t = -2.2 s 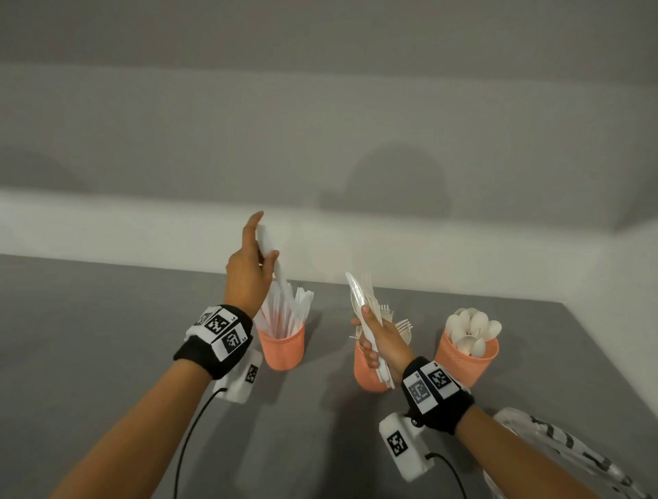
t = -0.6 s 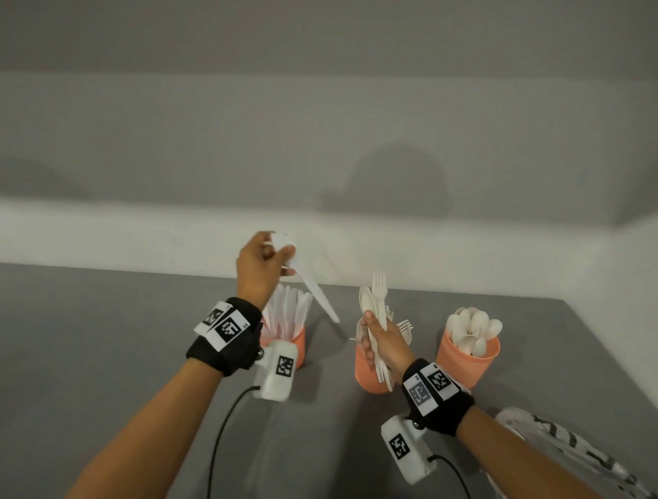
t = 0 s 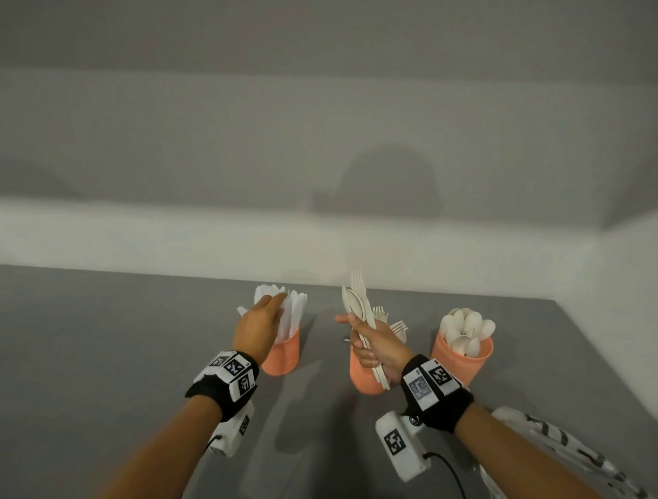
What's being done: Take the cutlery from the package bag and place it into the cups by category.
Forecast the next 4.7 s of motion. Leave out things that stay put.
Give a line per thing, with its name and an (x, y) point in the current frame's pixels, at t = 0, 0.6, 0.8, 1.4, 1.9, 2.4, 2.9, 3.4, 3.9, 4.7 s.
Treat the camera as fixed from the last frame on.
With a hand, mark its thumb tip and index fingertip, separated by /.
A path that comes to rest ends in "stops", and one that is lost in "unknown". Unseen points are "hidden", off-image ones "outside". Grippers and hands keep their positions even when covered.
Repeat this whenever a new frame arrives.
bunch of white plastic cutlery: (365, 327) (373, 330) (379, 333) (384, 333) (409, 332) (403, 329) (412, 339) (391, 312) (398, 304) (408, 314)
white plastic spoon: hidden hidden (371, 315) (371, 315) (354, 292) (363, 285) (383, 282) (391, 281) (379, 281) (435, 296)
left hand: (277, 309)/(284, 291) (355, 293)/(354, 296) (352, 302)/(358, 312) (365, 307)/(368, 306) (376, 286)/(376, 283) (382, 290)/(379, 281) (400, 291)/(393, 291) (407, 290)/(392, 281) (374, 252)/(395, 271) (386, 279)/(398, 265)
right hand: (349, 312)/(336, 318) (362, 304)/(339, 317) (371, 306)/(352, 332) (372, 309)/(351, 334) (395, 309)/(366, 319) (413, 312)/(376, 329) (403, 317)/(394, 326) (383, 313)/(390, 324) (409, 299)/(409, 267) (432, 295)/(419, 315)

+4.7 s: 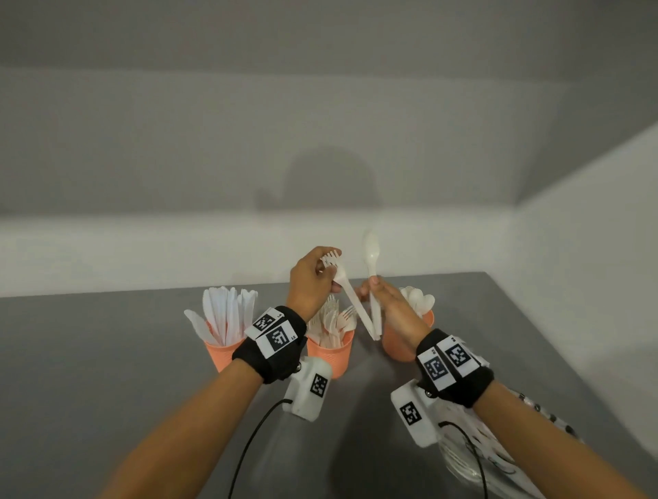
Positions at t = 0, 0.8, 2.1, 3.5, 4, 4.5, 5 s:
clear plastic bag with black lettering: (493, 453) (493, 453) (507, 456) (498, 452) (500, 454) (502, 452) (505, 447)
bunch of white plastic cutlery: (352, 296) (336, 316) hidden hidden hidden hidden hidden
white plastic spoon: (373, 276) (437, 291) hidden hidden hidden hidden hidden
bunch of mixed white plastic cutlery: hidden hidden hidden (459, 422) (470, 411) (487, 414) (527, 366)
left hand: (329, 266)/(338, 251) (333, 304)/(337, 298) (462, 385)/(458, 384) (444, 396)/(452, 389) (444, 385)/(446, 377) (450, 389)/(450, 380) (451, 356)/(452, 362)
right hand: (371, 276)/(360, 295) (422, 295)/(421, 288) (485, 423)/(484, 422) (472, 447)/(471, 434) (469, 439)/(475, 420) (480, 438)/(482, 416) (490, 362)/(507, 371)

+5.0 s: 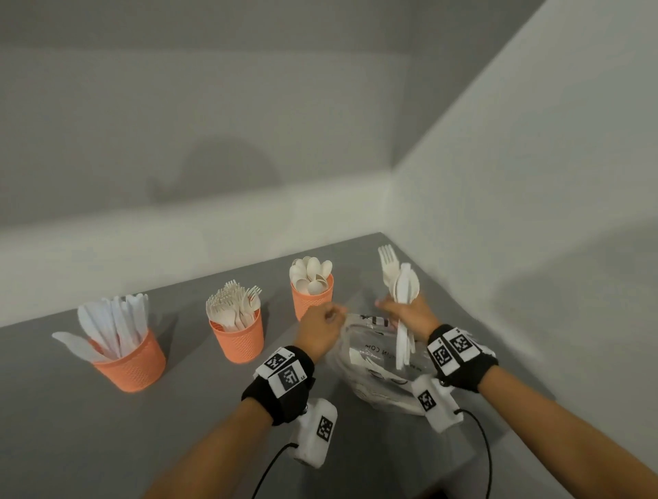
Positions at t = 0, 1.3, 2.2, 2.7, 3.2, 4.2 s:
clear plastic bag with black lettering: (382, 368) (319, 337) stops
bunch of mixed white plastic cutlery: (402, 300) (211, 311) (218, 301) (222, 293) (223, 298) (217, 313)
small bunch of white plastic knives: hidden hidden hidden hidden (192, 271) (156, 292)
left hand: (343, 308)/(346, 314) (226, 293)/(230, 292) (199, 277)/(205, 284) (194, 270)/(191, 269) (194, 270)/(186, 271) (176, 277)/(178, 281)
right hand: (376, 306)/(388, 309) (187, 329)/(202, 330) (206, 296)/(204, 318) (213, 305)/(219, 296) (207, 315)/(213, 312) (205, 322)/(194, 323)

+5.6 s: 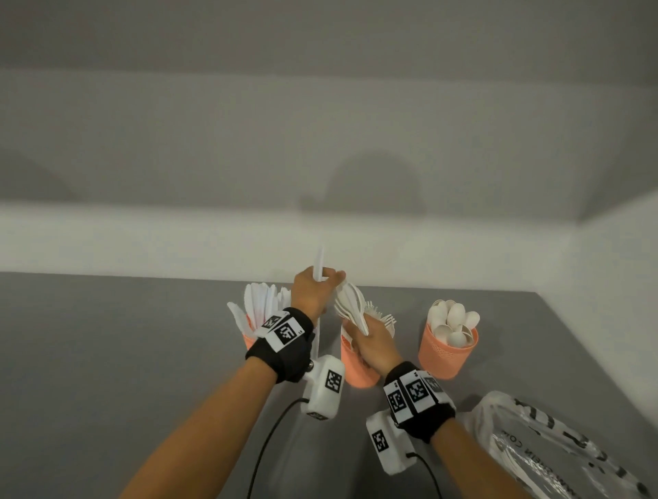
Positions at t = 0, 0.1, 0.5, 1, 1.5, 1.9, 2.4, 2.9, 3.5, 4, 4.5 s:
bunch of mixed white plastic cutlery: (354, 313) (353, 313) (350, 309) (367, 319) (364, 317) (358, 315) (353, 321) (363, 320) (392, 330) (441, 342) (461, 358)
small bunch of white plastic knives: (318, 283) (321, 278) (319, 276) (318, 278) (301, 309) (242, 251) (262, 299) hidden hidden hidden hidden
small bunch of white plastic forks: hidden hidden hidden hidden hidden hidden hidden hidden (374, 310) (396, 324) (432, 335)
left hand: (342, 271)/(336, 276) (343, 273)/(338, 275) (342, 270)/(336, 277) (326, 267)/(326, 275) (284, 268)/(301, 286) (252, 232)/(255, 250) (277, 286)/(281, 291) (324, 275)/(323, 271) (379, 313)/(388, 321) (417, 314)/(413, 328) (446, 337)/(453, 349)
right hand: (345, 317)/(341, 327) (341, 318)/(344, 332) (342, 314)/(341, 326) (365, 303)/(349, 325) (356, 311)/(347, 322) (369, 296)/(340, 312) (355, 304)/(334, 317) (355, 310)/(344, 310) (392, 323)/(377, 336) (439, 331)/(424, 345) (456, 345)/(438, 360)

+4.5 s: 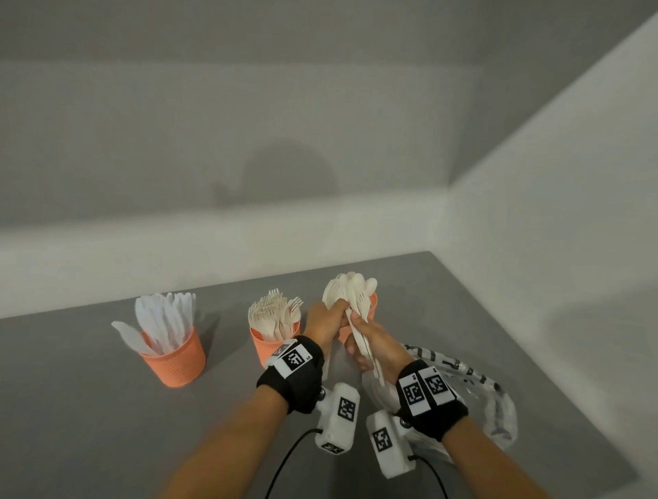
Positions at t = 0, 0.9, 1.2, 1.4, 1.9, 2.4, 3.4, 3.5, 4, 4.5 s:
bunch of mixed white plastic cutlery: (358, 319) (389, 300) (380, 300) (379, 304) (371, 298) (397, 255) (351, 285) hidden hidden hidden
small bunch of white plastic forks: (331, 305) (351, 315) (356, 315) (361, 323) (333, 324) (242, 281) (278, 303) hidden hidden hidden
left hand: (344, 303)/(349, 313) (370, 306)/(372, 314) (371, 304)/(368, 305) (364, 314)/(371, 315) (347, 313)/(359, 318) (252, 262)/(262, 284) (291, 300)/(281, 277) (291, 298)/(285, 271) (292, 299)/(280, 295) (290, 306)/(260, 284)
right hand: (351, 308)/(338, 326) (395, 308)/(387, 321) (385, 309)/(377, 315) (382, 314)/(372, 323) (369, 313)/(359, 305) (385, 270)/(384, 263) (352, 278)/(346, 275) (346, 280)/(340, 273) (343, 284)/(339, 274) (345, 283)/(347, 270)

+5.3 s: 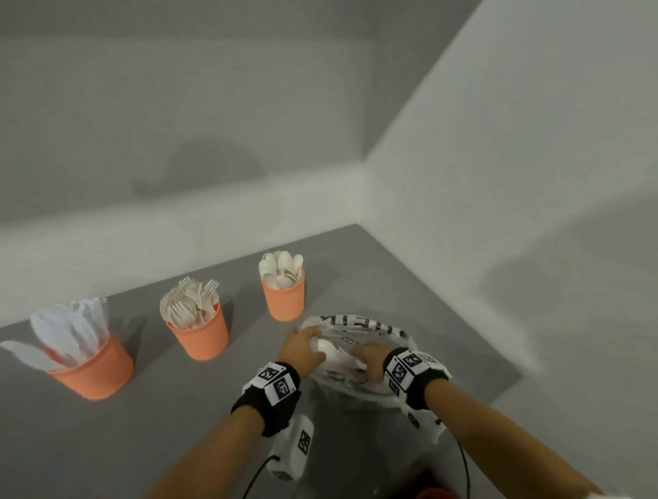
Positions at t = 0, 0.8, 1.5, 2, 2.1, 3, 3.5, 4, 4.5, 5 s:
clear plastic bag with black lettering: (362, 368) (357, 367) (353, 367) (357, 363) (356, 363) (347, 354) (366, 331) stops
handful of mixed white plastic cutlery: (339, 356) (338, 352) (342, 359) (350, 339) (352, 336) (368, 274) (247, 269) (207, 268) (193, 273) (170, 301)
left hand: (323, 356)/(322, 334) (317, 362)/(317, 330) (317, 357)/(314, 330) (322, 346)/(316, 323) (318, 343)/(316, 321) (318, 318)/(316, 309) (220, 314)/(252, 322) (170, 316)/(214, 314) (185, 287)/(199, 301) (183, 280)/(179, 296)
right hand: (355, 371)/(346, 345) (343, 370)/(354, 365) (357, 368)/(360, 363) (350, 359)/(353, 342) (351, 351)/(353, 342) (348, 262)/(354, 278) (227, 259)/(233, 278) (181, 259)/(184, 276) (176, 291)/(175, 304) (162, 321)/(156, 319)

